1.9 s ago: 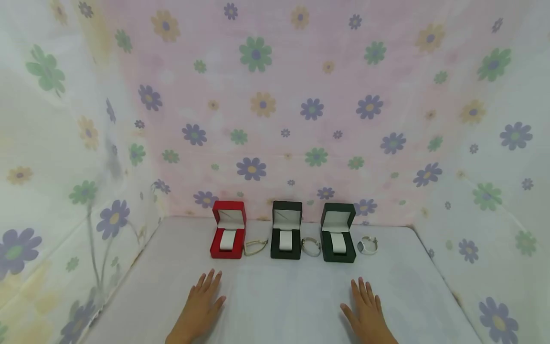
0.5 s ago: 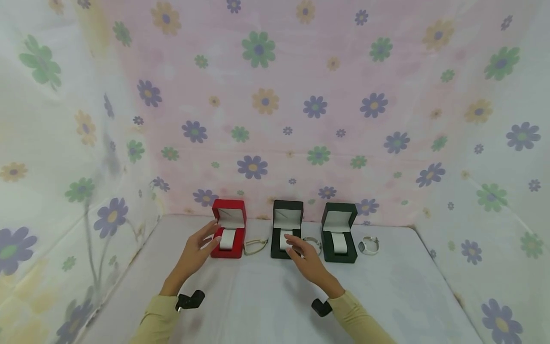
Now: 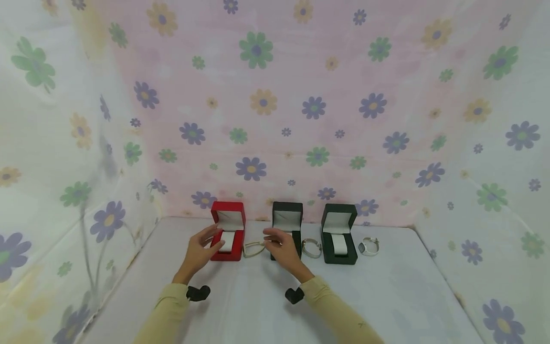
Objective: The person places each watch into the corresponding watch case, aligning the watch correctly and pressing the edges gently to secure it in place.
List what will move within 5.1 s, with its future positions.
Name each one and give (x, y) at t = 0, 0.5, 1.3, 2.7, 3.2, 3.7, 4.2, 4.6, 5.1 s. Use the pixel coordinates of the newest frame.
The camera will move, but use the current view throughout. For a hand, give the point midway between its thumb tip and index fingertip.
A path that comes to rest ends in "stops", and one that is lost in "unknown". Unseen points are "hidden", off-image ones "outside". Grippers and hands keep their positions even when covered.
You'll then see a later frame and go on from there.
gold wristwatch: (253, 248) (253, 248) (248, 249) (247, 246) (249, 243) (251, 240) (255, 240) (261, 240) (268, 243)
white watch cushion: (227, 242) (227, 242) (227, 242) (227, 241) (227, 239) (227, 238) (230, 230) (238, 233) (246, 246)
left hand: (216, 233) (221, 237) (221, 240) (222, 241) (222, 240) (222, 238) (225, 230) (233, 233) (241, 247)
right hand: (259, 237) (244, 238) (241, 246) (240, 244) (243, 241) (244, 238) (249, 237) (254, 236) (261, 239)

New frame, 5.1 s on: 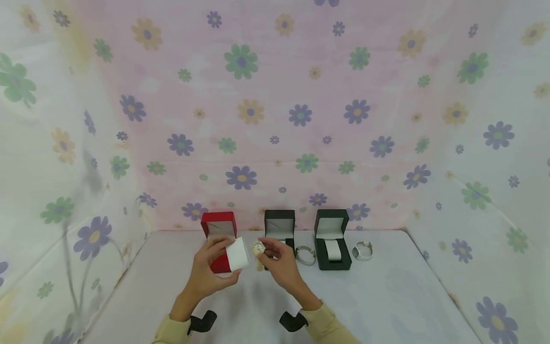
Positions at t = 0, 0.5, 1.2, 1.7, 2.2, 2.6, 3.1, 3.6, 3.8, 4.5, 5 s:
gold wristwatch: (259, 250) (271, 255) (275, 266) (278, 270) (283, 268) (288, 263) (294, 260) (297, 256) (297, 255) (291, 253) (297, 272)
white watch cushion: (236, 254) (252, 274) (269, 281) (272, 278) (277, 274) (282, 268) (287, 264) (291, 260) (290, 260) (284, 256) (291, 276)
left hand: (232, 256) (246, 274) (263, 279) (265, 276) (268, 272) (273, 267) (278, 264) (281, 260) (281, 259) (276, 258) (280, 272)
right hand: (252, 247) (264, 251) (270, 262) (272, 273) (279, 274) (285, 269) (290, 267) (295, 262) (295, 262) (293, 269) (294, 273)

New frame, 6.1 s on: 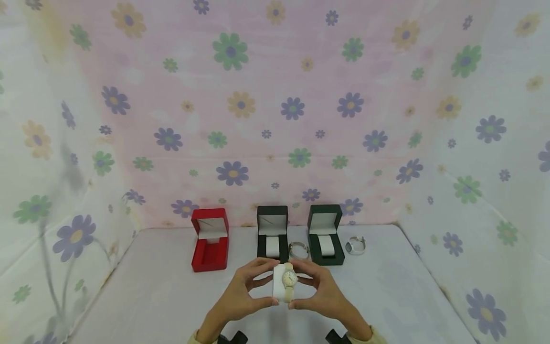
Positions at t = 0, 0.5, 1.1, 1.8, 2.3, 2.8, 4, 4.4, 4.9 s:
gold wristwatch: (290, 279) (291, 268) stops
white watch cushion: (283, 283) (284, 270) (283, 271) (284, 272) (285, 275) (286, 270) (286, 275) stops
left hand: (274, 278) (274, 267) (275, 267) (275, 269) (276, 273) (276, 267) (277, 271) stops
right hand: (283, 280) (285, 269) (283, 267) (284, 270) (281, 272) (285, 267) (280, 269) stops

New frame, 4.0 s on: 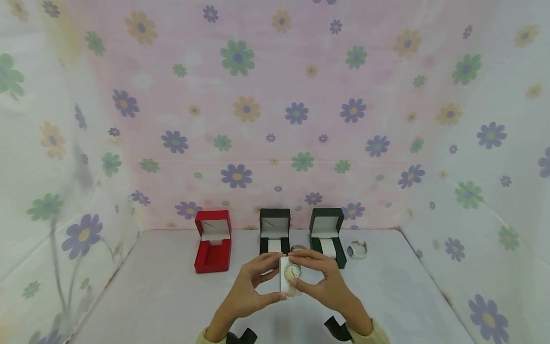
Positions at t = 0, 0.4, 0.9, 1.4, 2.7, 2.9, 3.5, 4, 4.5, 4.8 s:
gold wristwatch: (292, 272) (292, 274) (291, 271) (285, 266) (281, 281) (279, 285) (275, 294) (271, 297) (266, 296) (258, 289)
white watch cushion: (289, 276) (289, 278) (288, 276) (285, 270) (281, 285) (279, 290) (275, 298) (271, 301) (266, 300) (258, 293)
left hand: (280, 272) (280, 274) (278, 273) (273, 268) (272, 283) (269, 286) (265, 295) (261, 297) (256, 296) (250, 292)
right hand: (284, 269) (284, 270) (283, 267) (287, 269) (282, 284) (280, 288) (274, 297) (271, 298) (266, 297) (259, 292)

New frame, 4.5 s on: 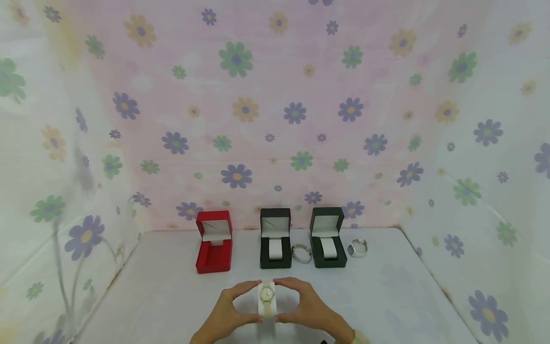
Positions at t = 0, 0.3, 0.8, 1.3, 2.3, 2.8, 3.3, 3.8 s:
gold wristwatch: (266, 294) (259, 288) (247, 279) (231, 261) (218, 244) (215, 243) stops
white watch cushion: (266, 298) (259, 292) (247, 283) (231, 264) (218, 247) (215, 247) stops
left hand: (257, 295) (251, 290) (238, 280) (224, 263) (209, 246) (207, 245) (205, 247) (205, 251)
right hand: (267, 296) (260, 291) (247, 281) (232, 263) (217, 247) (214, 247) (212, 248) (213, 251)

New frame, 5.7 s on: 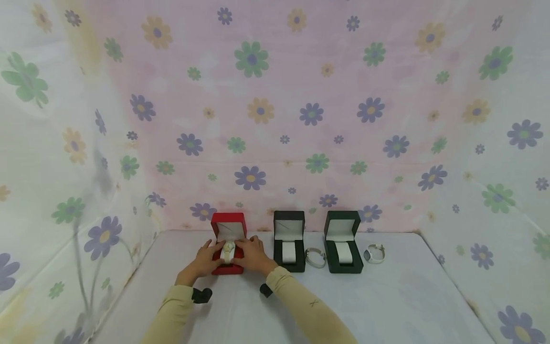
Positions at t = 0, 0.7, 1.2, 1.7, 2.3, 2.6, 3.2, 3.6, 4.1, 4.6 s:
left hand: (219, 252) (204, 227) (210, 213) (212, 214) (211, 218) (210, 220) (208, 225) (208, 228) (208, 243) (209, 258)
right hand: (227, 251) (241, 229) (237, 211) (232, 216) (231, 220) (230, 222) (229, 227) (229, 229) (226, 246) (226, 262)

